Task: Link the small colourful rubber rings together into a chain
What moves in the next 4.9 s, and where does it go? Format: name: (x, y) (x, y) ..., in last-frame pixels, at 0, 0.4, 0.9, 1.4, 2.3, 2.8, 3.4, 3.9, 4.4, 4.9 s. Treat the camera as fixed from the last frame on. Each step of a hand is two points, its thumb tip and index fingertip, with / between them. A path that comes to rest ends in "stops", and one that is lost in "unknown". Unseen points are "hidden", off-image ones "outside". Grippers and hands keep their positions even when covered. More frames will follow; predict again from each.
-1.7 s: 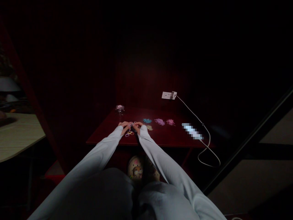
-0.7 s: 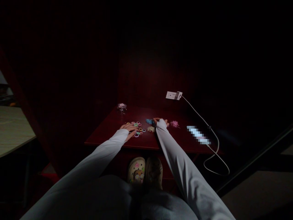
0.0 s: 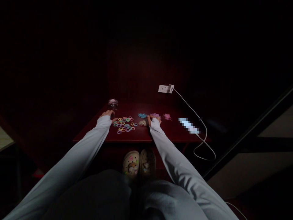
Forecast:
left hand: (117, 117)/(115, 116) (116, 118)/(116, 119) (115, 112)/(116, 113) (130, 119)/(130, 120) (119, 112)/(120, 114) (121, 118)/(123, 118) (122, 120)/(121, 120) (121, 119)/(121, 120) stops
right hand: (148, 116)/(146, 119) (146, 117)/(145, 120) (146, 116)/(144, 119) (134, 116)/(131, 119) (146, 116)/(145, 119) (147, 117)/(146, 119) (147, 117)/(146, 118) (147, 117)/(145, 118) (137, 121)/(136, 121) (137, 120)/(136, 121)

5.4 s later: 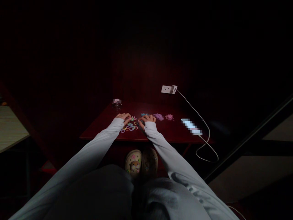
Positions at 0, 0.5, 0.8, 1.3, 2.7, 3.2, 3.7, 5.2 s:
left hand: (129, 118)/(129, 119) (132, 120)/(132, 121) (133, 121)/(132, 122) (133, 122)/(132, 122) (125, 120)/(126, 120) (124, 120)/(125, 122) stops
right hand: (138, 120)/(137, 120) (135, 123)/(135, 121) (134, 123)/(135, 122) (134, 123)/(135, 122) (149, 118)/(151, 122) (150, 117)/(150, 121) (141, 121)/(141, 120) (129, 118)/(131, 119)

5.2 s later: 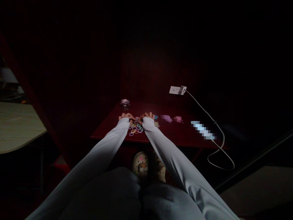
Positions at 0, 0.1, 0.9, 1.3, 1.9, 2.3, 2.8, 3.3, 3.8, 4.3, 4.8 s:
left hand: (131, 121)/(135, 121) (131, 121)/(136, 121) (130, 119)/(134, 119) (134, 119)/(137, 119) (137, 118)/(137, 121) stops
right hand: (137, 119)/(139, 120) (137, 119)/(138, 120) (137, 118)/(138, 119) (138, 119)/(139, 121) (136, 120)/(137, 120) (136, 120)/(138, 120) (139, 119)/(140, 121) (158, 116)/(157, 118) (157, 119)/(157, 121) stops

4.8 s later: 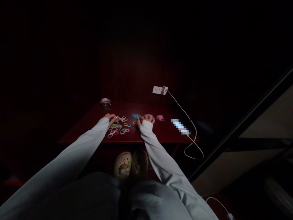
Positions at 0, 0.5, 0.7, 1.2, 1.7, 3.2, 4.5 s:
left hand: (117, 116)/(116, 122) (119, 117)/(117, 121) (119, 117)/(118, 120) (119, 118)/(116, 122) (117, 114)/(117, 119) (117, 123)/(117, 122) (119, 123)/(117, 123)
right hand: (138, 119)/(138, 120) (123, 118)/(124, 116) (119, 117)/(119, 116) (119, 119)/(119, 120) (137, 118)/(136, 119) (114, 127)/(115, 126) (140, 117)/(138, 120)

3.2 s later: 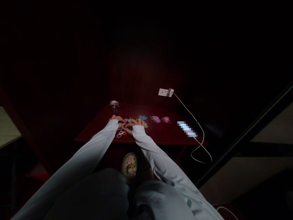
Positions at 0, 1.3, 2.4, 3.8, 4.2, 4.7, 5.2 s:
left hand: (125, 124)/(125, 123) (126, 124)/(125, 124) (130, 121)/(130, 120) (116, 111)/(120, 116) (128, 120)/(128, 120) (121, 113)/(125, 110) (130, 132)/(132, 117)
right hand: (122, 128)/(123, 127) (146, 119)/(145, 121) (129, 123)/(130, 123) (143, 122)/(143, 121) (126, 135)/(128, 124) (116, 127)/(125, 115) (121, 124)/(123, 119)

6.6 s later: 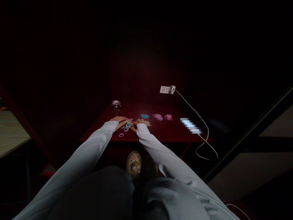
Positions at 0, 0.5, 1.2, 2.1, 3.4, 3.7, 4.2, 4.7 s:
left hand: (126, 121)/(128, 119) (122, 116)/(124, 116) (121, 116)/(124, 116) (121, 116)/(124, 116) (121, 116)/(123, 116) (122, 115)/(125, 116) (117, 112)/(121, 112) (116, 115)/(116, 118)
right hand: (129, 127)/(130, 127) (133, 118)/(134, 120) (132, 121)/(133, 123) (132, 122)/(134, 121) (159, 121)/(162, 123) (150, 116)/(150, 117) (133, 120)/(132, 118) (150, 115)/(150, 117)

